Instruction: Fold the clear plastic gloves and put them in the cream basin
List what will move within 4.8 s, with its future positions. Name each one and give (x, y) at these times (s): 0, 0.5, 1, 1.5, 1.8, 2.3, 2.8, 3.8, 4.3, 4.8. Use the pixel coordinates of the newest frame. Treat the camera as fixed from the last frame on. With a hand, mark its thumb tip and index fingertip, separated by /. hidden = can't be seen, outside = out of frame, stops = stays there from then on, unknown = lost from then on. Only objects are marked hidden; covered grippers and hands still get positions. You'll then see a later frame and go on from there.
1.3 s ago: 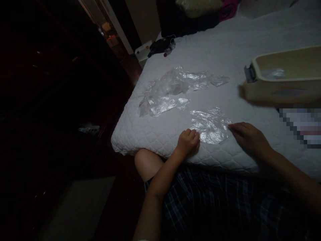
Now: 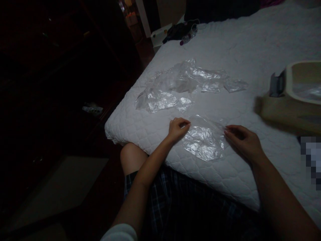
clear plastic glove: (205, 139) (206, 141) (206, 143) (205, 143) (209, 145) (205, 145) (207, 145) (205, 143) (204, 142) (203, 141)
left hand: (189, 125)/(190, 124) (188, 125)/(190, 124) (185, 127)/(189, 128) (184, 127)/(188, 126) (197, 139)/(202, 132) (194, 149)/(197, 136) (191, 140)/(192, 130) (190, 138)/(186, 133) (188, 136)/(187, 135) (186, 135)/(186, 134)
right hand: (224, 132)/(226, 129) (227, 133)/(228, 131) (230, 134)/(228, 133) (231, 135)/(226, 135) (234, 139)/(232, 125) (218, 157)/(216, 138) (241, 141)/(239, 137) (219, 140)/(228, 133) (218, 143)/(223, 133) unknown

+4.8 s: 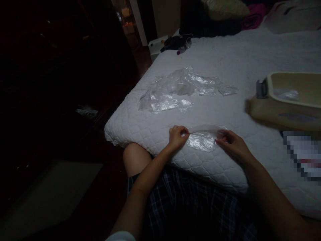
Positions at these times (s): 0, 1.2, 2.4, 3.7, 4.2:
clear plastic glove: (204, 139) (206, 142) (198, 143) (207, 132) (206, 139)
left hand: (188, 134)/(188, 133) (185, 135)/(191, 134) (195, 152)/(195, 138) (197, 151)/(195, 138) (200, 161)/(202, 154)

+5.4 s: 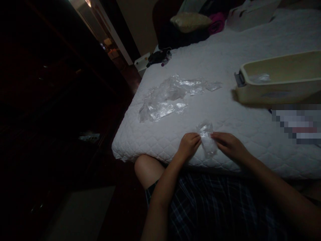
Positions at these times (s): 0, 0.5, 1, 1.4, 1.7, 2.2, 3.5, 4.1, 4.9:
clear plastic glove: (207, 139) (206, 133) (206, 131) (206, 131) (207, 131) (206, 132) (210, 131) (210, 131) (207, 140)
left hand: (201, 141)/(201, 138) (201, 138)/(202, 139) (202, 135)/(201, 139) (202, 136)/(201, 139) (202, 136)/(200, 137) (201, 136)/(199, 138) (206, 139)/(209, 136) (205, 142)/(209, 136) (201, 136)/(203, 135)
right hand: (215, 141)/(210, 137) (211, 138)/(210, 137) (211, 136)/(211, 136) (212, 136)/(214, 133) (213, 137)/(213, 137) (212, 137)/(209, 136) (217, 137)/(213, 133) (219, 138)/(214, 133) (211, 139)/(211, 136)

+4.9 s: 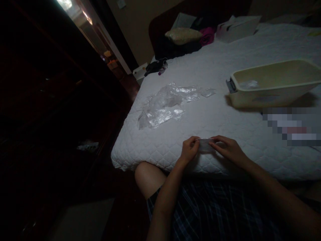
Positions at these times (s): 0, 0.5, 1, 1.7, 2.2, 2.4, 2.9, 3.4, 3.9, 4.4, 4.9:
clear plastic glove: (205, 145) (208, 138) (210, 138) (219, 137) (279, 93) (293, 72) (268, 93) (259, 100) (244, 101) (249, 85) (249, 85)
left hand: (199, 141)/(201, 140) (203, 140)/(200, 141) (205, 140)/(202, 142) (211, 140)/(212, 140) (259, 105)/(257, 105) (266, 94)/(263, 94) (258, 109)/(258, 107) (257, 111)/(259, 107) (259, 108)/(260, 105) (242, 109)/(247, 104) (186, 129)/(187, 125)
right hand: (209, 144)/(208, 141) (214, 135)/(215, 132) (214, 136)/(217, 134) (225, 130)/(225, 130) (289, 84)/(289, 85) (301, 65)/(304, 64) (268, 86)/(269, 82) (266, 96)/(267, 95) (261, 100)/(255, 98) (255, 83)/(248, 84) (202, 132)/(198, 127)

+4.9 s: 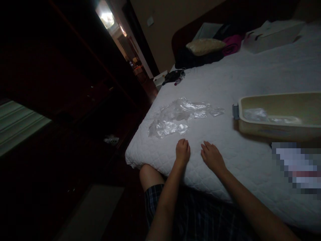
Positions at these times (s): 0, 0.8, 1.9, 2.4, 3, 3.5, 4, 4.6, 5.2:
clear plastic glove: (182, 129) (202, 148) (197, 150) (192, 156) (192, 157) (196, 161) (192, 161) (204, 152) (196, 164)
left hand: (188, 144)/(189, 141) (196, 147)/(195, 148) (181, 146)/(183, 149) (185, 152)/(185, 148) (190, 156)/(191, 155) (187, 152)/(188, 157) (185, 152)/(187, 155) (191, 155)/(189, 156) (186, 160)/(190, 160)
right hand: (202, 150)/(199, 145) (204, 149)/(207, 141) (210, 147)/(212, 143) (197, 153)/(198, 153) (194, 156)/(196, 157) (204, 151)/(205, 146) (195, 158)/(199, 160) (214, 147)/(220, 147) (198, 154)/(204, 152)

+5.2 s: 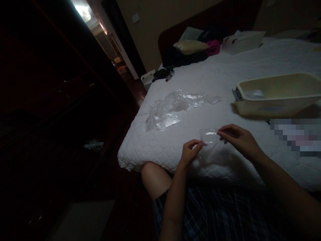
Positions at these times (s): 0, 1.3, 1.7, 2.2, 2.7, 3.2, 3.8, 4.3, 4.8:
clear plastic glove: (213, 146) (213, 147) (215, 146) (221, 131) (211, 138) (212, 141) (213, 140) (218, 142) (218, 141)
left hand: (203, 143)/(203, 144) (194, 136)/(196, 140) (198, 139)/(200, 142) (204, 142)/(203, 143) (200, 144)/(195, 139) (195, 146)/(195, 141) (200, 146)/(198, 139) stops
right hand: (218, 132)/(220, 132) (222, 129)/(223, 126) (227, 121)/(230, 121) (225, 107)/(227, 107) (210, 116)/(209, 116) (206, 119)/(207, 117) (229, 136)/(225, 130) (239, 141)/(233, 136) (241, 146)/(236, 143)

